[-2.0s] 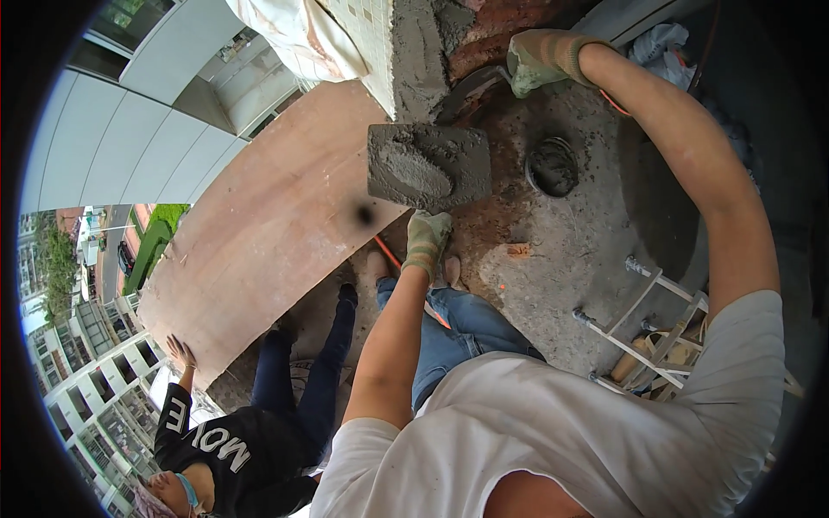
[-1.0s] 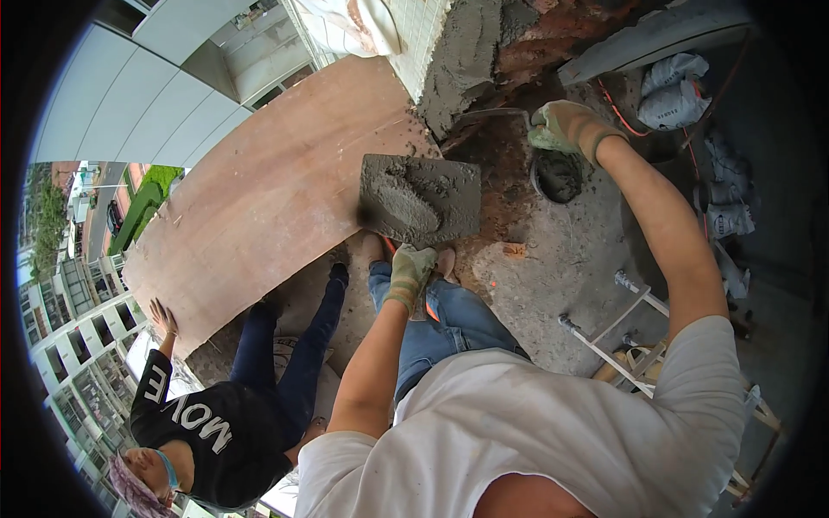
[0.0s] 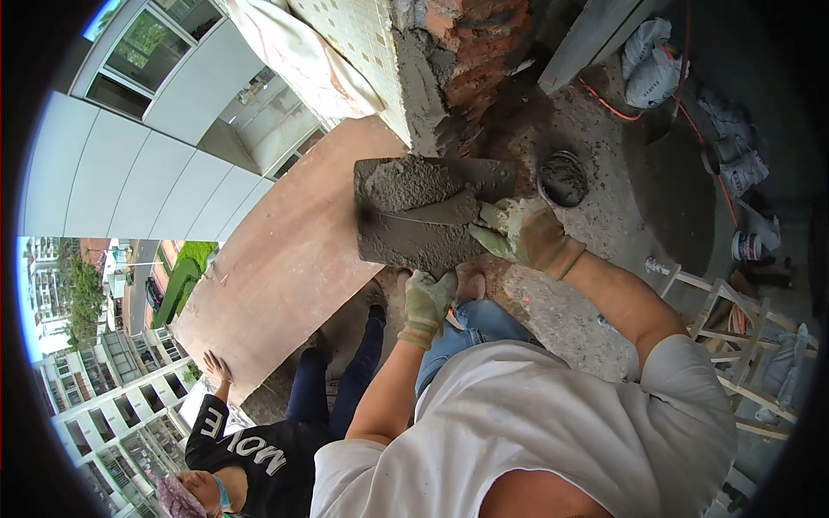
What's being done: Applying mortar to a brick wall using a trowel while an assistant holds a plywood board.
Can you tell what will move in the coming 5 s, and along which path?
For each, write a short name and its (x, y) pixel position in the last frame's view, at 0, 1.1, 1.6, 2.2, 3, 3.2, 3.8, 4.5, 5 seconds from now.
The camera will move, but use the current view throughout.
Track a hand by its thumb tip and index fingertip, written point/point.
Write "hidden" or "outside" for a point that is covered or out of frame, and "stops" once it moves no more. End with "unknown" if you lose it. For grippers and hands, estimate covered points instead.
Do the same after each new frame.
pointed steel trowel with wooden handle: (451, 210) (463, 92) (481, 78) (493, 97) (490, 181) (481, 167) (467, 61) (468, 49) (481, 215)
rectangular mortar hawk board: (427, 211) (444, 209) (458, 183) (471, 166) (453, 169) (452, 181) (420, 196) (425, 188) (447, 212)
left hand: (449, 263)/(446, 265) (468, 255)/(464, 258) (487, 231)/(483, 237) (491, 221)/(488, 229) (465, 240)/(465, 241) (462, 247)/(462, 244) (414, 260)/(418, 260) (425, 250)/(424, 251) (462, 263)/(455, 265)
right hand: (476, 233)/(482, 219) (478, 110)/(469, 111) (511, 91)/(508, 96) (520, 128)/(532, 122) (522, 208)/(526, 194) (512, 210)/(519, 198) (465, 111)/(462, 107) (471, 93)/(493, 97) (496, 236)/(505, 234)

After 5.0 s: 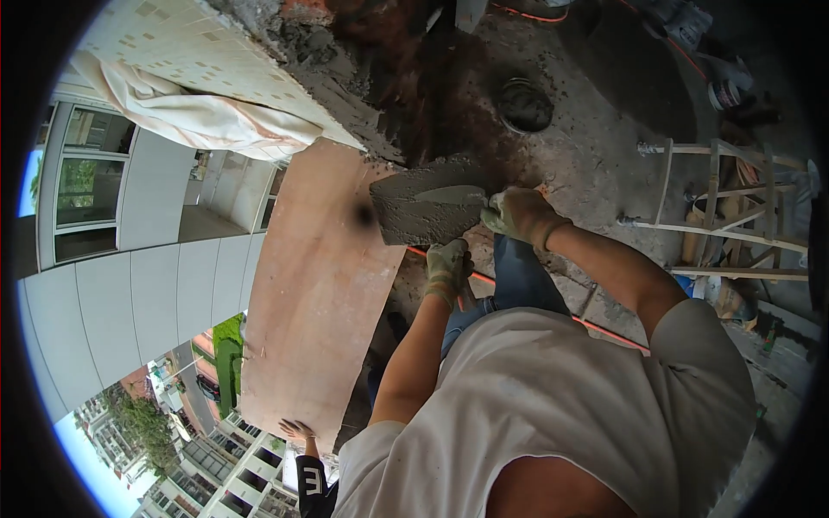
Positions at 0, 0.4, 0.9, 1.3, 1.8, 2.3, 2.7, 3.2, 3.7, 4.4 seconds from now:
pointed steel trowel with wooden handle: (459, 196) (539, 156) (522, 101) (514, 128) (527, 127) (523, 145) (553, 147) (554, 198) (563, 193) (511, 98)
rectangular mortar hawk board: (427, 205) (464, 192) (496, 163) (495, 157) (501, 165) (504, 162) (523, 158) (512, 141) (498, 139) (457, 143)
left hand: (464, 244)/(459, 250) (489, 226)/(488, 229) (504, 184)/(501, 185) (487, 173)/(482, 179) (492, 179)/(490, 186) (493, 182)/(491, 182) (523, 193)/(521, 191) (526, 202)/(525, 206) (531, 218)/(530, 221) (484, 226)/(478, 222)
right hand: (483, 209)/(490, 202) (553, 172)/(559, 177) (534, 112)/(538, 113) (521, 137)/(520, 142) (538, 137)/(543, 139) (530, 159)/(533, 160) (555, 170)/(562, 179) (584, 219)/(590, 208) (600, 209)/(597, 188) (560, 119)/(560, 98)

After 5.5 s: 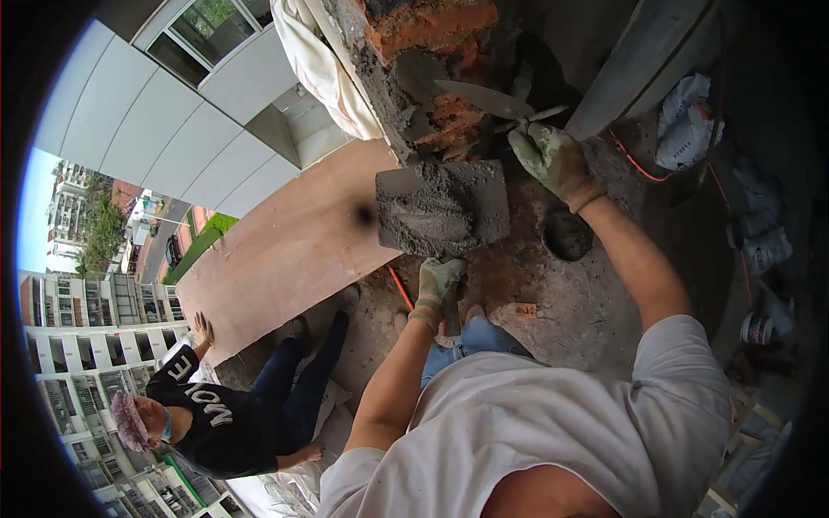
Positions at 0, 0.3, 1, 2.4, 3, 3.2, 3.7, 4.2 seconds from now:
pointed steel trowel with wooden handle: (495, 102) (489, 189) (503, 170) (451, 99) (499, 66) (459, 211) (448, 209) (428, 188)
rectangular mortar hawk board: (442, 207) (451, 192) (480, 226) (439, 218) (434, 221) (418, 210) (434, 209) (427, 205)
left hand: (465, 262)/(462, 263) (462, 259)/(461, 262) (458, 295)/(456, 291) (465, 269)/(462, 269) (455, 273)/(452, 276) (448, 262)/(445, 264) (452, 269)/(454, 266) (403, 267)/(403, 258)
right hand: (519, 140)/(528, 139) (525, 214)/(533, 195) (520, 186)/(522, 169) (488, 108)/(499, 101) (535, 117)/(548, 111) (502, 235)/(509, 219) (475, 238)/(487, 228) (463, 211)/(468, 185)

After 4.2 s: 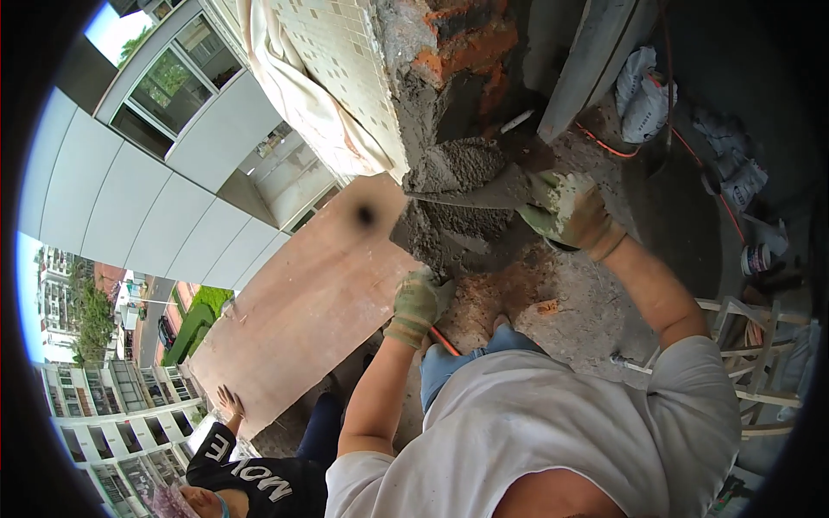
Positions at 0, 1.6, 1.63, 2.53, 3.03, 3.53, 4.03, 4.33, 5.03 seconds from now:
pointed steel trowel with wooden handle: (486, 196) (438, 214) (436, 216) (402, 168) (424, 69) (412, 65) (421, 126) (384, 44) (473, 82)
rectangular mortar hawk board: (462, 220) (419, 207) (414, 205) (414, 242) (419, 215) (422, 222) (417, 234) stops
left hand: (454, 283)/(450, 277) (428, 264)/(427, 263) (425, 264)/(424, 263) (403, 300)/(409, 290) (418, 275)/(427, 268) (427, 279)/(435, 271) (421, 286)/(425, 284) (421, 290)/(425, 283) (429, 288)/(426, 287)
right hand: (522, 209)/(521, 185) (457, 247)/(469, 230) (457, 261)/(467, 241) (414, 215)/(420, 205) (444, 108)/(442, 118) (432, 93)/(452, 100) (425, 158)/(450, 164) (410, 107)/(433, 102) (534, 114)/(537, 111)

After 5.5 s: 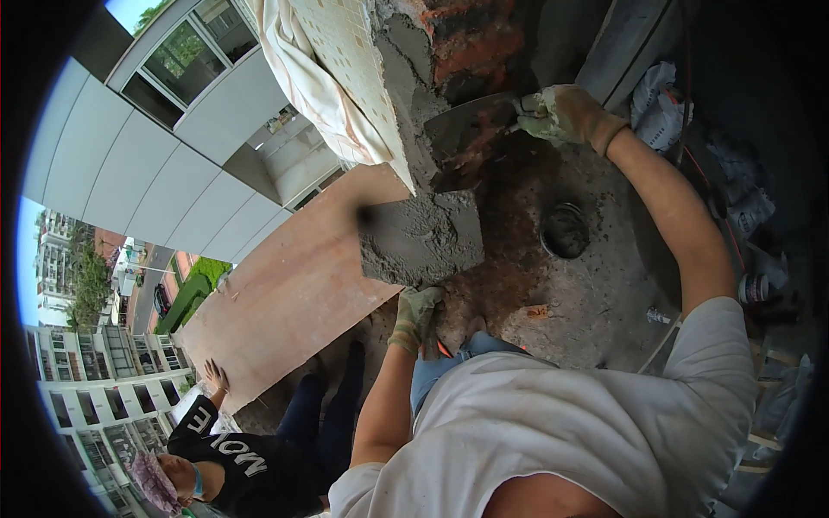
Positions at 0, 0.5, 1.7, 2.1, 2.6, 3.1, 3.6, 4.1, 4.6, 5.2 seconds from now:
pointed steel trowel with wooden handle: (479, 114) (514, 63) (437, 247) (459, 239) (428, 228) (436, 137) (437, 141) (424, 89) (436, 138) (432, 67)
rectangular mortar hawk board: (421, 237) (436, 231) (442, 247) (448, 261) (416, 239) (376, 261) (376, 261) (383, 250) (368, 265) (373, 261)
left hand: (441, 291)/(438, 291) (459, 282)/(457, 281) (467, 293)/(467, 291) (444, 315)/(449, 307) (391, 297)/(396, 291) (370, 313)/(375, 310) (377, 311)/(376, 311) (385, 303)/(383, 302) (375, 314)/(373, 314) (379, 310)/(379, 309)
right hand: (526, 124)/(544, 115) (563, 111)/(562, 100) (469, 277)/(475, 271) (491, 266)/(497, 254) (458, 261)/(461, 246) (433, 179)/(432, 180) (439, 179)/(436, 185) (424, 131)/(447, 140) (448, 184)/(455, 191) (427, 131)/(449, 118)

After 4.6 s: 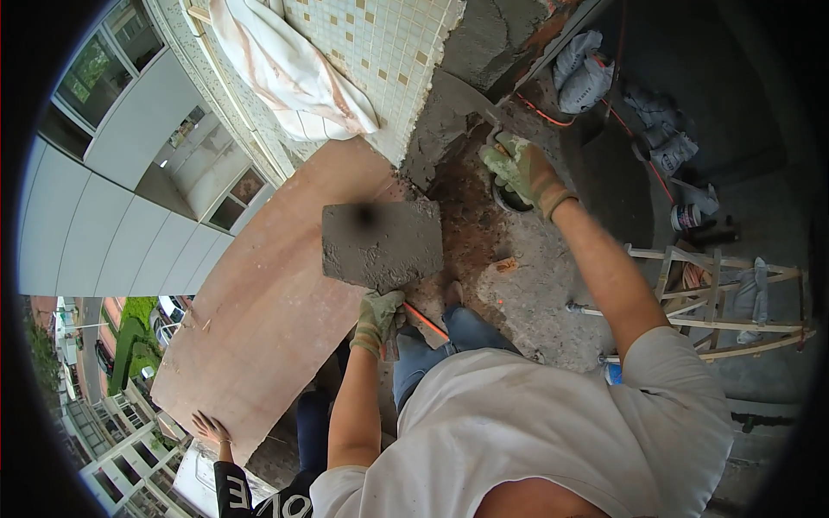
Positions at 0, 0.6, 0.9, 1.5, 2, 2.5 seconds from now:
pointed steel trowel with wooden handle: (471, 100) (511, 34) (454, 136) (481, 50) (480, 113) (516, 103)
rectangular mortar hawk board: (382, 243) (389, 237) (376, 247) (384, 234) (416, 227) (485, 203)
left hand: (404, 294)/(400, 295) (410, 288)/(407, 288) (398, 297)/(397, 297) (405, 285)/(403, 289) (445, 272)/(442, 273) (516, 235)/(513, 239)
right hand: (490, 143)/(490, 149) (503, 90)/(519, 81) (470, 175)/(478, 154) (492, 121)/(496, 115) (508, 136)/(510, 133) (544, 129)/(542, 121)

